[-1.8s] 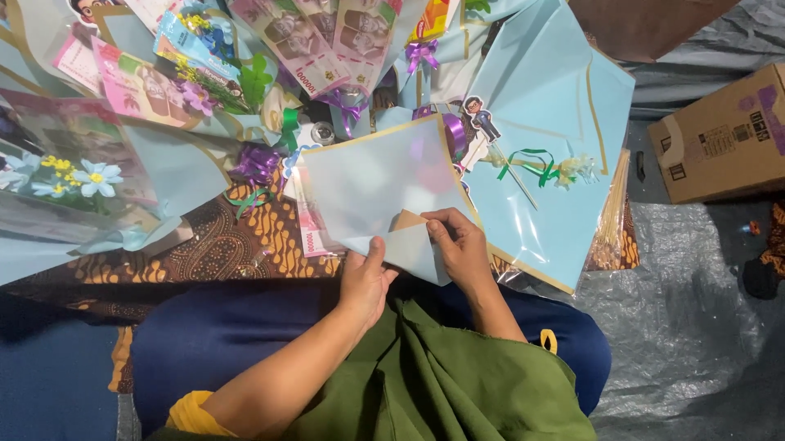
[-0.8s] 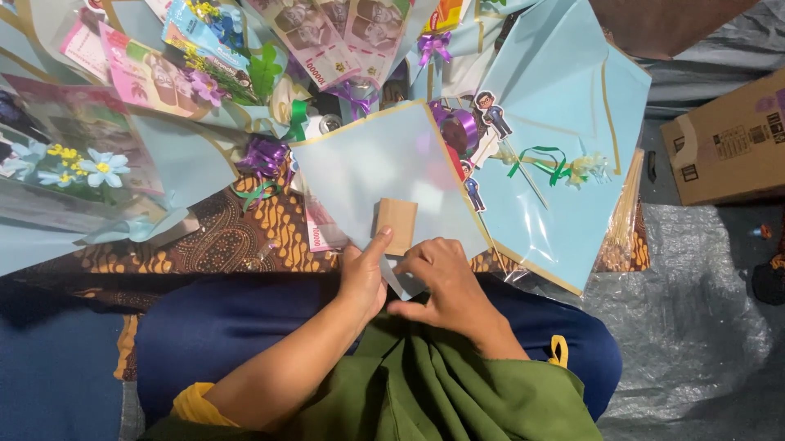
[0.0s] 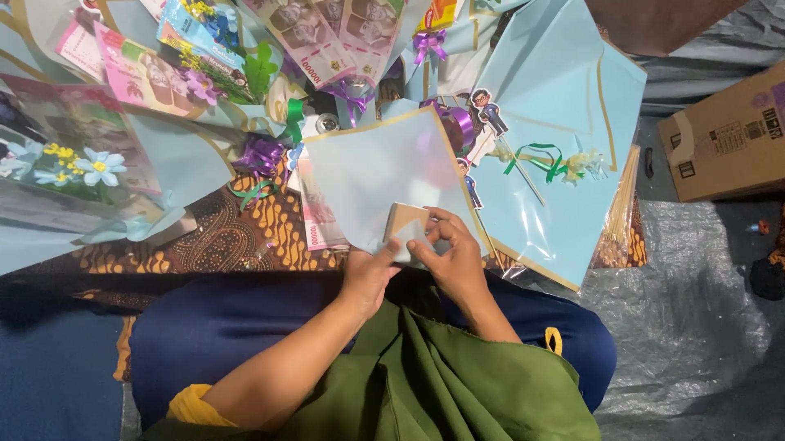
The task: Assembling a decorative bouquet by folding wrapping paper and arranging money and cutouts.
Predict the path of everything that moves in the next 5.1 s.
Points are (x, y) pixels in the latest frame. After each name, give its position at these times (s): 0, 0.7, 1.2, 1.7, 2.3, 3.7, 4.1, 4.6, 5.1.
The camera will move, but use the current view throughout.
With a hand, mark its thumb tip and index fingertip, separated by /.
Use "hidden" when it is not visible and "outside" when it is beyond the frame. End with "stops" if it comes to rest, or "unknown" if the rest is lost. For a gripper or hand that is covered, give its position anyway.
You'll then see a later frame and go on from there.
light blue gold-edged wrapping sheet: (390, 181) (379, 184) (380, 186) (378, 180) (377, 179) (391, 189) (405, 188) (400, 194) (405, 202)
cardboard-covered foam block: (406, 232) (388, 221) (386, 225) (388, 221) (389, 220) (406, 230) (418, 222) (419, 222) (413, 234)
left hand: (402, 236)/(382, 218) (390, 231)/(372, 222) (393, 236)/(370, 224) (384, 235)/(384, 237) (385, 235)/(386, 237) (407, 250)/(395, 239) (411, 239)/(358, 217) (410, 283)/(389, 247) (401, 278)/(386, 253)
right hand: (410, 243)/(429, 252) (419, 263)/(419, 282) (405, 256)/(405, 264) (397, 280)/(401, 271) (400, 275)/(411, 242) (408, 244)/(420, 208) (420, 232)/(433, 214) (427, 230)/(435, 217) (424, 240)/(427, 227)

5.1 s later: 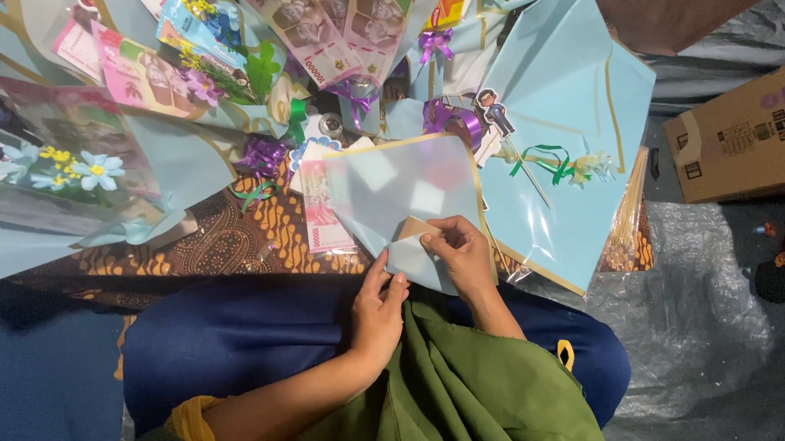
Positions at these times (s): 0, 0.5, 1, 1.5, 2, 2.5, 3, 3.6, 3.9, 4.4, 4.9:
light blue gold-edged wrapping sheet: (407, 202) (402, 204) (409, 210) (410, 207) (405, 208) (409, 207) (411, 217) (425, 245) (438, 262) (436, 238) (385, 165)
cardboard-covered foam block: (415, 235) (414, 235) (412, 240) (411, 239) (421, 229) (414, 237) (409, 248) (429, 277) (433, 298) (430, 303) (385, 225)
left hand: (402, 281)/(387, 254) (395, 269)/(386, 251) (410, 275)/(390, 244) (407, 274)/(388, 240) (404, 276)/(363, 234) (396, 277)/(388, 255) (413, 275)/(398, 266) (429, 310)/(415, 284) (426, 324)/(411, 281) (430, 333)/(419, 285) (375, 261)/(373, 239)
right hand: (426, 241)/(429, 228) (423, 240)/(430, 226) (426, 240)/(427, 229) (432, 227)/(427, 232) (423, 239)/(436, 227) (423, 247)/(429, 236) (418, 252)/(420, 237) (490, 211)/(517, 198) (521, 163)/(489, 168) (479, 216)/(442, 135) outside

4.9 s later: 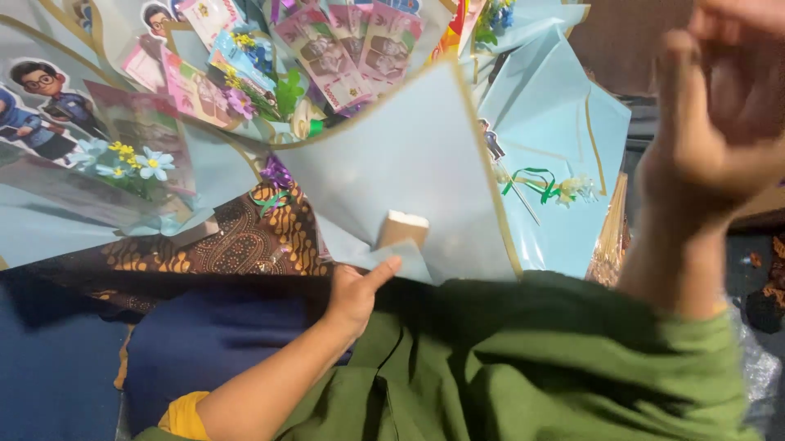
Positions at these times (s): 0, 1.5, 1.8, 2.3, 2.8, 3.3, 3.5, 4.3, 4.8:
light blue gold-edged wrapping sheet: (402, 184) (402, 214) (406, 205) (406, 196) (419, 203) (411, 218) (411, 220) (397, 212) (397, 202)
cardboard-covered foam block: (401, 235) (409, 257) (408, 251) (406, 243) (412, 243) (413, 258) (410, 257) (398, 256) (396, 250)
left hand: (392, 266)/(389, 249) (411, 280)/(393, 268) (407, 276)/(390, 260) (398, 271)/(398, 250) (402, 272)/(396, 251) (410, 281)/(391, 260) (408, 280)/(393, 264) (398, 272)/(384, 252) (391, 266)/(375, 246)
right hand: (675, 34)/(713, 11) (425, 250)/(416, 244) (449, 279)/(448, 289) (419, 287)/(410, 278) (456, 278)/(489, 260) (430, 259)/(430, 248) (427, 252)/(430, 249) (422, 251)/(419, 250) (405, 278)/(420, 266)

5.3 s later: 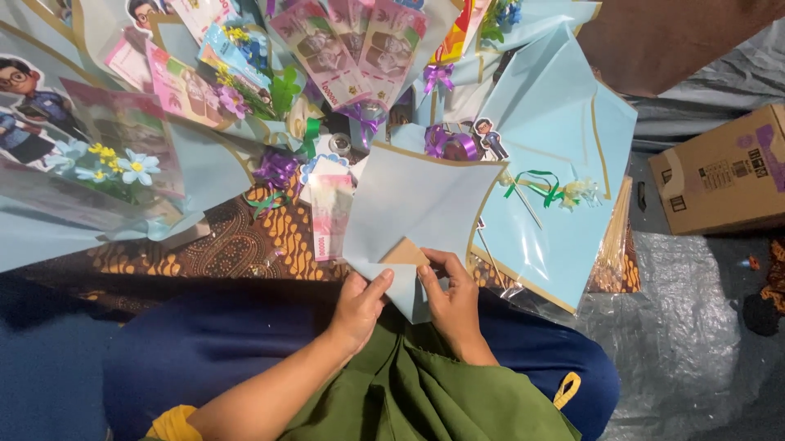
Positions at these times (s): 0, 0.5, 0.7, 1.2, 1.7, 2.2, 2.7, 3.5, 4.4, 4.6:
left hand: (392, 273)/(388, 249) (381, 265)/(370, 239) (382, 260)/(368, 236) (376, 260)/(352, 241) (394, 273)/(351, 258) (389, 272)/(370, 267) (394, 272)/(384, 263) (386, 271)/(376, 258) (382, 257)/(374, 253) (383, 260)/(379, 255)
right hand: (422, 266)/(422, 252) (419, 268)/(419, 259) (412, 270)/(420, 256) (409, 269)/(411, 244) (408, 264)/(417, 242) (403, 263)/(411, 243) (405, 264)/(411, 243) (414, 263)/(413, 245) (390, 287)/(405, 235) (401, 287)/(407, 242)

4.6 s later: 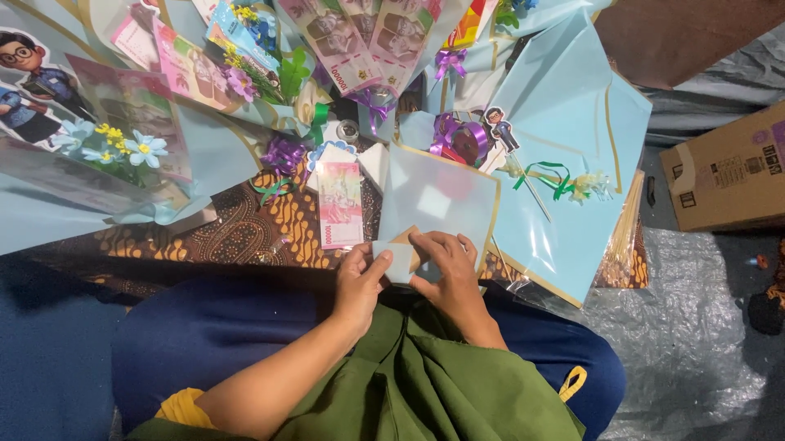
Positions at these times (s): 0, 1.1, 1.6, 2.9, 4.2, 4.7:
light blue gold-edged wrapping sheet: (435, 206) (433, 200) (467, 198) (449, 171) (428, 175) (444, 178)
cardboard-covered foam block: (406, 245) (401, 236) (446, 253) (448, 258) (433, 253) (432, 248)
left hand: (388, 251)/(384, 245) (388, 246)/(376, 245) (421, 278)/(411, 259) (419, 291)/(413, 262) (405, 271)/(409, 267) (403, 263)/(406, 244)
right hand: (405, 278)/(413, 233) (408, 267)/(429, 278) (429, 299)/(452, 282) (462, 291)/(470, 265) (448, 288)/(456, 279) (439, 287)/(450, 260)

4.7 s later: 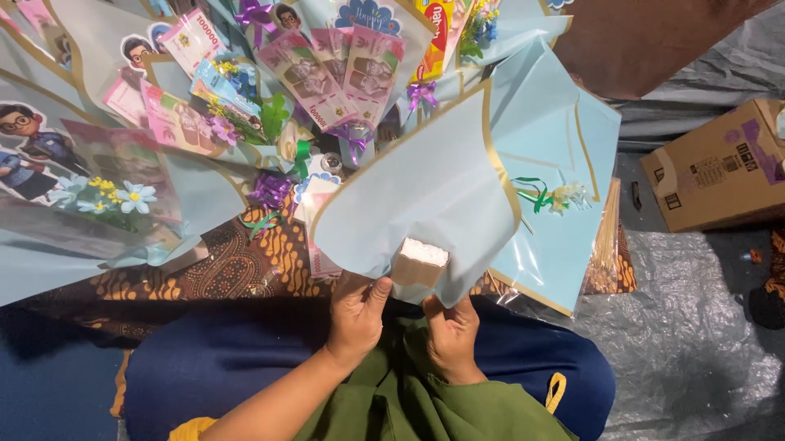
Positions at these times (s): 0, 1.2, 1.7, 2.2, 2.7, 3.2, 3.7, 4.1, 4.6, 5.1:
light blue gold-edged wrapping sheet: (423, 198) (433, 212) (438, 209) (438, 229) (420, 222) (410, 227) (409, 215) (427, 205) (424, 211) (427, 212)
cardboard-covered foam block: (418, 266) (420, 264) (429, 263) (423, 263) (414, 269) (411, 283) (411, 268) (421, 259) stops
left hand: (389, 282)/(391, 264) (398, 279)/(390, 273) (408, 292)/(406, 273) (401, 279)/(393, 270) (392, 287)/(388, 281) (390, 301)/(383, 300) (384, 279)/(371, 278) (402, 285)/(398, 279) (396, 276)/(391, 271) (396, 278)/(391, 279)
right hand: (429, 303)/(438, 276) (418, 298)/(423, 279) (435, 298)/(449, 260) (427, 295)/(434, 271) (425, 302)/(428, 277) (428, 307)/(429, 287) (418, 302)/(424, 280) (423, 292)/(437, 265) (423, 296)/(432, 270) (426, 295)/(437, 261)

